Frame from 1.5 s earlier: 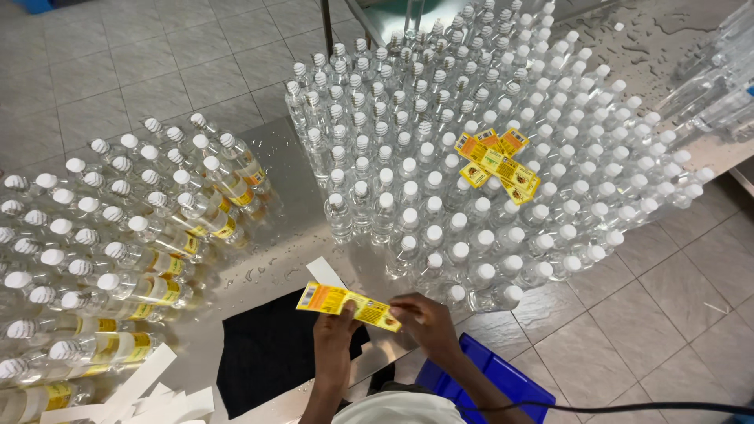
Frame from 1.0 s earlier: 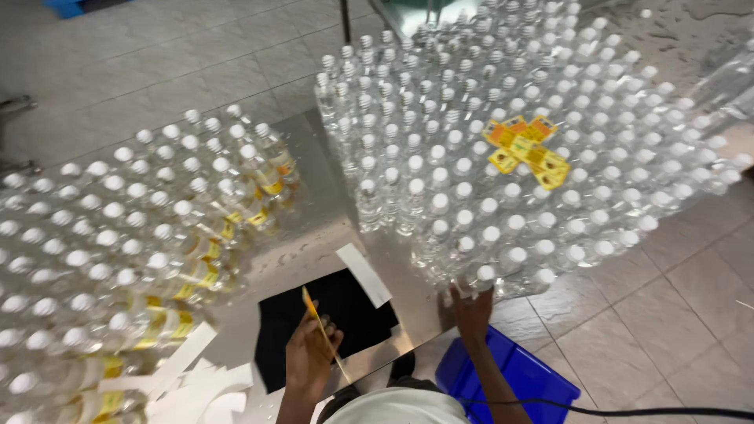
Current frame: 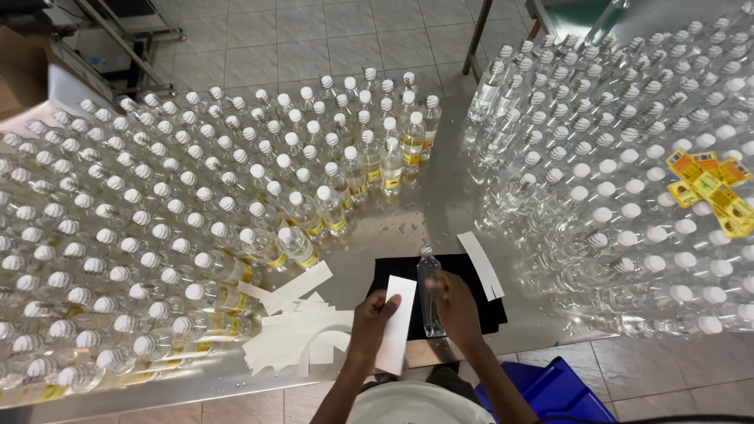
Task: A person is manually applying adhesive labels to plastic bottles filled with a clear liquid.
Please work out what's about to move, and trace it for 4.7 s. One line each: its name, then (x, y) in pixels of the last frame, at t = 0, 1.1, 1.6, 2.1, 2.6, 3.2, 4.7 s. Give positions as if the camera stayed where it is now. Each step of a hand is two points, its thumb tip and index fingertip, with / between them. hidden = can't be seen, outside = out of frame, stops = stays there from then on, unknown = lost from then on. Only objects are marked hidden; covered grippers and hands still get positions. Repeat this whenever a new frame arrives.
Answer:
yellow adhesive label: (396, 324) (428, 296) (408, 297) (413, 321) (399, 304) (393, 281) (416, 320)
left hand: (398, 297)/(395, 302) (398, 309)/(388, 282) (393, 295)/(386, 277) (396, 293)/(390, 281) (390, 290)/(379, 268) (383, 294)/(377, 282) (401, 300)/(397, 291)
right hand: (432, 291)/(434, 273) (404, 313)/(401, 286) (403, 310)/(407, 282) (400, 301)/(397, 283) (405, 291)/(404, 275) (397, 302)/(398, 280) (415, 298)/(410, 292)

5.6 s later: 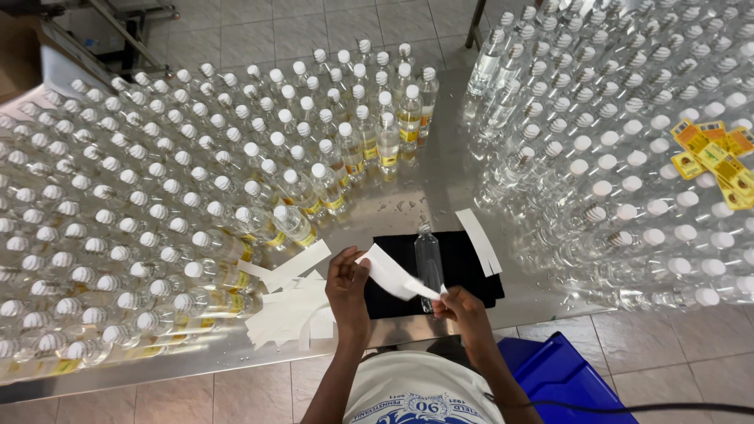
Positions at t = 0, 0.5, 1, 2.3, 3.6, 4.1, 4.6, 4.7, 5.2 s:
yellow adhesive label: (398, 277) (409, 290) (414, 290) (409, 243) (432, 282) (430, 287) stops
white backing paper strip: hidden hidden (405, 271) (272, 277) stops
left hand: (367, 262)/(356, 249) (399, 266)/(392, 248) (403, 271)/(408, 261) (304, 285)/(287, 287) (416, 289)/(411, 287) (416, 291)/(408, 293) stops
right hand: (443, 294)/(438, 299) (422, 272)/(419, 267) (414, 280)/(408, 276) (435, 263)/(424, 255) (442, 288)/(442, 294) (438, 288)/(445, 292) (438, 288)/(444, 290) (438, 288)/(444, 289) (440, 291)/(457, 283)

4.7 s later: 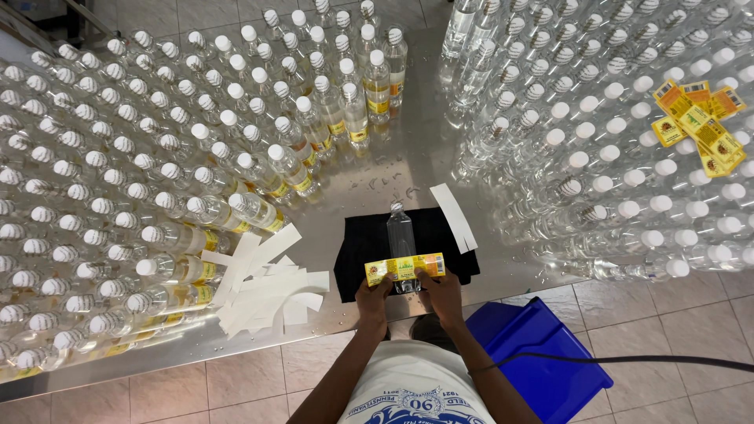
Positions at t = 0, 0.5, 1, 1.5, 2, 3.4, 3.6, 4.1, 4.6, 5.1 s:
clear plastic bottle with white cap: (402, 246) (402, 246) (401, 248) (398, 236) (338, 250) (326, 158) (339, 129) stops
yellow adhesive label: (404, 269) (406, 269) (399, 270) (401, 261) (378, 253) (331, 169) (344, 142) stops
yellow adhesive label: (701, 127) (701, 127) (701, 127) (701, 127) (701, 127) (701, 127) (701, 127) (671, 127) (577, 164) (444, 245)
left hand: (393, 271)/(385, 275) (397, 271)/(388, 276) (397, 273)/(386, 276) (385, 276)/(370, 261) (384, 267)/(370, 243) (345, 173)/(318, 165) (324, 165)/(315, 161) (391, 233)/(369, 225) (478, 232)/(472, 215) (429, 240)/(426, 234)
right hand: (414, 268)/(422, 267) (417, 270)/(435, 260) (398, 281)/(441, 259) (407, 275)/(438, 247) (379, 282)/(390, 256) (510, 278)/(513, 260) (585, 246)/(585, 233) (690, 137)/(697, 126) (605, 191)/(605, 189) (529, 237)/(560, 233)

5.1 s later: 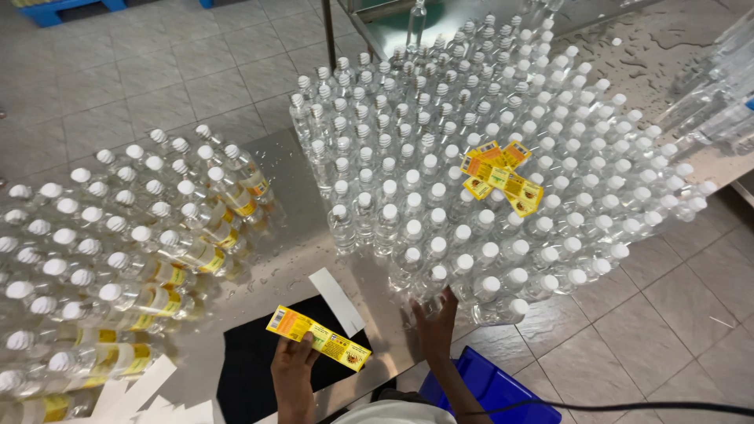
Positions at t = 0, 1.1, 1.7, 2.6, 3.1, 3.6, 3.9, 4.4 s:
clear plastic bottle with white cap: (428, 289) (297, 341) (234, 375) stops
yellow adhesive label: (319, 338) (247, 398) (242, 405) (250, 391) (234, 403) (211, 411) outside (235, 416)
left hand: (309, 334)/(307, 327) (239, 374)/(267, 351) (237, 387)/(281, 371) (233, 386)/(231, 372) (226, 390)/(225, 381) (224, 388)/(229, 384) (218, 388)/(229, 386) (226, 391)/(236, 380)
right hand: (413, 300)/(441, 287) (294, 348)/(314, 335) (260, 345)/(259, 320) (237, 393)/(233, 363) (238, 398)/(228, 373) (229, 401)/(221, 381) (220, 407)/(213, 389) (246, 378)/(246, 375)

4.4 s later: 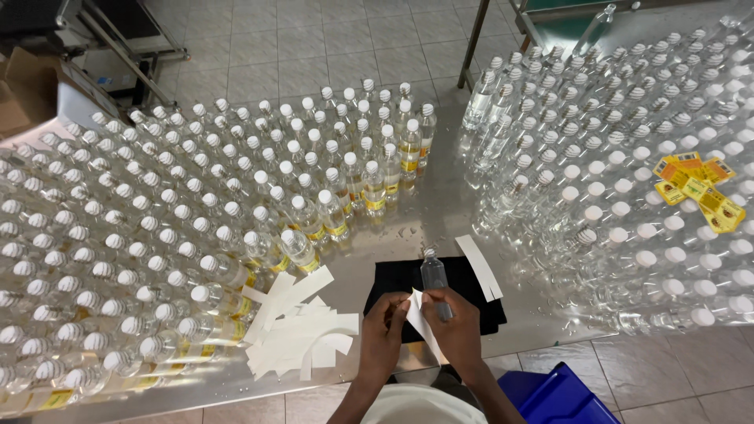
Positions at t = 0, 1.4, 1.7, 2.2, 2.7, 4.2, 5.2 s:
yellow adhesive label: (424, 323) (413, 300) (419, 332) (410, 332) (422, 290) (450, 323) (437, 307)
white backing paper strip: hidden (390, 312) (394, 310) (396, 320) (309, 319) (295, 325) (295, 325)
left hand: (405, 304)/(411, 300) (371, 314)/(376, 283) (410, 317)/(403, 279) (384, 303)/(407, 285) (274, 330)/(280, 317) (442, 301)/(441, 293) (429, 314)/(429, 324)
right hand: (423, 300)/(420, 298) (427, 295)/(419, 290) (416, 313)/(408, 303) (409, 316)/(399, 309) (454, 287)/(446, 280) (470, 306)/(465, 297) (457, 311)/(453, 314)

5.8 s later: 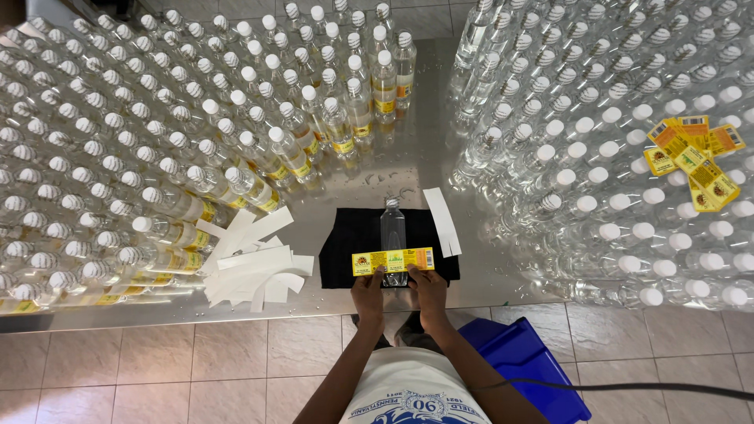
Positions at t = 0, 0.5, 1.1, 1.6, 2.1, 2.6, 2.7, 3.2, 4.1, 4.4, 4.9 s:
clear plastic bottle with white cap: (394, 241) (394, 241) (395, 241) (380, 228) (302, 242) (285, 256) (292, 246) (322, 181) (312, 155) stops
yellow adhesive label: (394, 260) (394, 262) (396, 263) (396, 252) (342, 245) (311, 264) (315, 256) (329, 196) (321, 164) stops
yellow adhesive label: (694, 164) (694, 164) (694, 164) (694, 164) (694, 164) (694, 164) (694, 164) (694, 164) (684, 165) (679, 166) (692, 162)
left hand: (384, 263)/(384, 271) (384, 264)/(384, 272) (391, 268)/(385, 272) (375, 264)/(365, 251) (351, 256)/(332, 228) (332, 271)/(325, 253) (332, 259)/(318, 238) (342, 195)/(310, 175) (358, 241)/(351, 233) (370, 256)/(364, 248) (404, 239)/(402, 231)
right hand: (409, 263)/(413, 266) (412, 262)/(417, 267) (392, 272)/(415, 263) (389, 272)/(411, 253) (349, 276)/(392, 240) (314, 279)/(313, 239) (321, 268)/(330, 228) (441, 281)/(452, 261) (698, 184)/(702, 167) (687, 180)/(696, 162) (695, 176)/(699, 171)

